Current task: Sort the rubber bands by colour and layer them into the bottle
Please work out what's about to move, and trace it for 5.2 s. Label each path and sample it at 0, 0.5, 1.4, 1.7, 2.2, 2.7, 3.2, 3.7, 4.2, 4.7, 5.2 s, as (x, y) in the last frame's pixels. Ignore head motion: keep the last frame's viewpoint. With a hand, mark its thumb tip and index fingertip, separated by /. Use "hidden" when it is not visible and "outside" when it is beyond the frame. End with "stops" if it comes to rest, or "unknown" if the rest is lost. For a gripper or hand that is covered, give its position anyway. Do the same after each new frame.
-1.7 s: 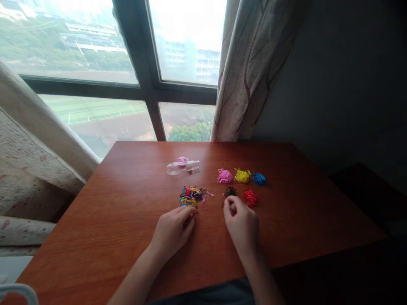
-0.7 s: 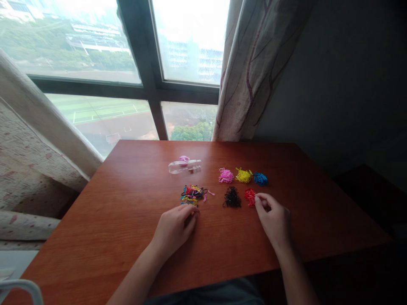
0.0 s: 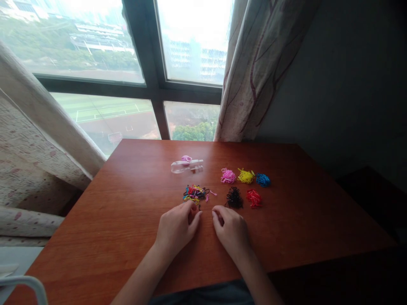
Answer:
black rubber band: hidden (198, 202) (234, 192) hidden hidden hidden hidden hidden hidden hidden hidden
yellow rubber band: hidden hidden hidden hidden hidden (196, 200) (194, 203) (197, 206) (246, 179) (250, 174) hidden
left hand: (198, 213)/(195, 215) (199, 213)/(197, 214) (230, 197)/(230, 197) (209, 200)/(211, 200) (202, 205)/(201, 206) (198, 211)/(197, 214) (194, 211)/(194, 213) (191, 209)/(192, 211) (193, 210)/(194, 212) (193, 210)/(193, 212) (201, 211)/(201, 209)
right hand: (217, 213)/(213, 215) (217, 214)/(212, 215) (220, 223)/(216, 228) (219, 222)/(212, 224) (218, 221)/(212, 223) (210, 207)/(208, 210) (199, 206)/(198, 207) (202, 208)/(201, 210) (247, 181)/(245, 182) (253, 177)/(251, 178) (230, 204)/(227, 206)

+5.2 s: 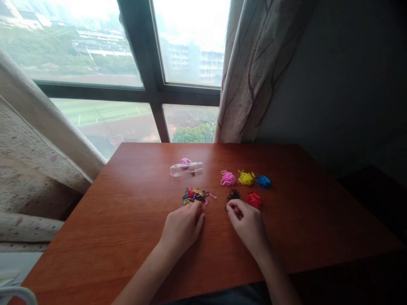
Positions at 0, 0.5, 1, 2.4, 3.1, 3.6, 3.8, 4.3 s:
pink rubber band: (206, 202) (209, 199) (232, 179) hidden hidden hidden hidden hidden
black rubber band: hidden hidden hidden hidden hidden (205, 198) (205, 200) (231, 203)
left hand: (200, 215)/(201, 212) (207, 202)/(206, 204) (234, 181)/(233, 180) (197, 201)/(198, 201) (195, 211)/(197, 211) stops
right hand: (231, 207)/(227, 209) (223, 220)/(218, 222) (223, 220)/(218, 222) (222, 220)/(218, 223) (217, 213)/(214, 216) (207, 205)/(205, 204) (208, 204)/(206, 205) (234, 207)/(231, 210)

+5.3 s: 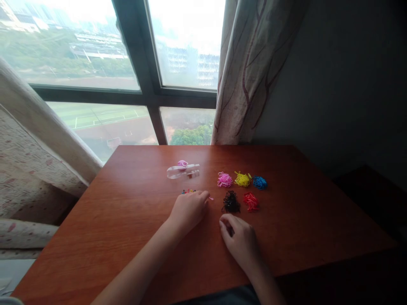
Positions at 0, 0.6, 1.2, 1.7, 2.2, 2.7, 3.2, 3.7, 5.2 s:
pink rubber band: (211, 199) (220, 176) hidden hidden hidden hidden hidden hidden hidden
blue rubber band: hidden hidden hidden hidden hidden (200, 202) (199, 199) (202, 205) (268, 183)
left hand: (207, 201)/(207, 201) (215, 186)/(216, 187) (209, 182)/(210, 183) (187, 207)/(188, 210) (187, 215)/(191, 215) stops
right hand: (224, 223)/(221, 226) (224, 223)/(220, 226) (224, 224)/(220, 226) (222, 223)/(219, 225) (204, 207)/(201, 202) (203, 205)/(201, 207) (203, 202)/(200, 203) (207, 207)/(206, 208) (272, 184)/(272, 185)

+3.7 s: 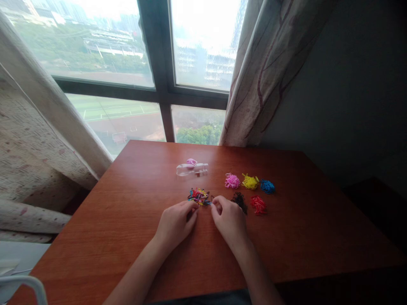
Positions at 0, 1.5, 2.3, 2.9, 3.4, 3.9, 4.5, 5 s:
blue rubber band: (210, 203) (276, 187) (273, 189) hidden hidden hidden hidden hidden
black rubber band: hidden (207, 212) (207, 212) (207, 212) (207, 212) (228, 204) hidden hidden
left hand: (195, 211)/(198, 211) (195, 211)/(197, 212) (195, 211)/(197, 211) (196, 211)/(197, 212) (201, 211)/(203, 212) (222, 204)/(223, 206) (219, 202)/(221, 204) (196, 213)/(198, 214)
right hand: (215, 206)/(213, 207) (280, 188)/(280, 189) (278, 190)/(277, 191) (224, 217)/(220, 221) (223, 221)/(219, 225) (223, 222)/(220, 228) (223, 222)/(220, 227) (218, 220)/(216, 224)

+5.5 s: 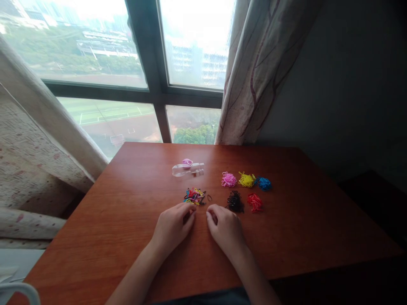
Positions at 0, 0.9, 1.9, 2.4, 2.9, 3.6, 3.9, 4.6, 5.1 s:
pink rubber band: hidden hidden hidden hidden (202, 198) (207, 202) (213, 198) (231, 178) hidden
right hand: (211, 214)/(209, 217) (202, 194)/(197, 190) (212, 194)/(211, 194) (211, 200)/(210, 199) (205, 198)/(204, 199) (212, 204)/(210, 206) (218, 200)/(217, 202) (233, 179)/(234, 181) (214, 224)/(210, 227)

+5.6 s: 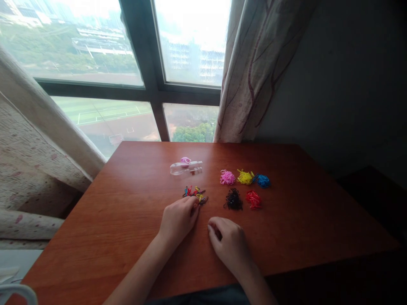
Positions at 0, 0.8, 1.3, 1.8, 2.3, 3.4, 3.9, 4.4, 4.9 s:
black rubber band: (198, 202) (228, 194) hidden hidden hidden hidden hidden hidden hidden
red rubber band: hidden hidden hidden hidden (194, 192) (202, 190) (249, 195) hidden hidden
left hand: (196, 205)/(198, 206) (224, 200)/(227, 202) (208, 207)/(210, 208) (195, 214)/(200, 214) stops
right hand: (214, 227)/(209, 230) (215, 226)/(212, 232) (215, 227)/(211, 232) (210, 219)/(206, 220) (198, 193)/(196, 193) (208, 189)/(207, 191) (249, 200)/(247, 200) (267, 202)/(268, 204) (266, 203)/(265, 205)

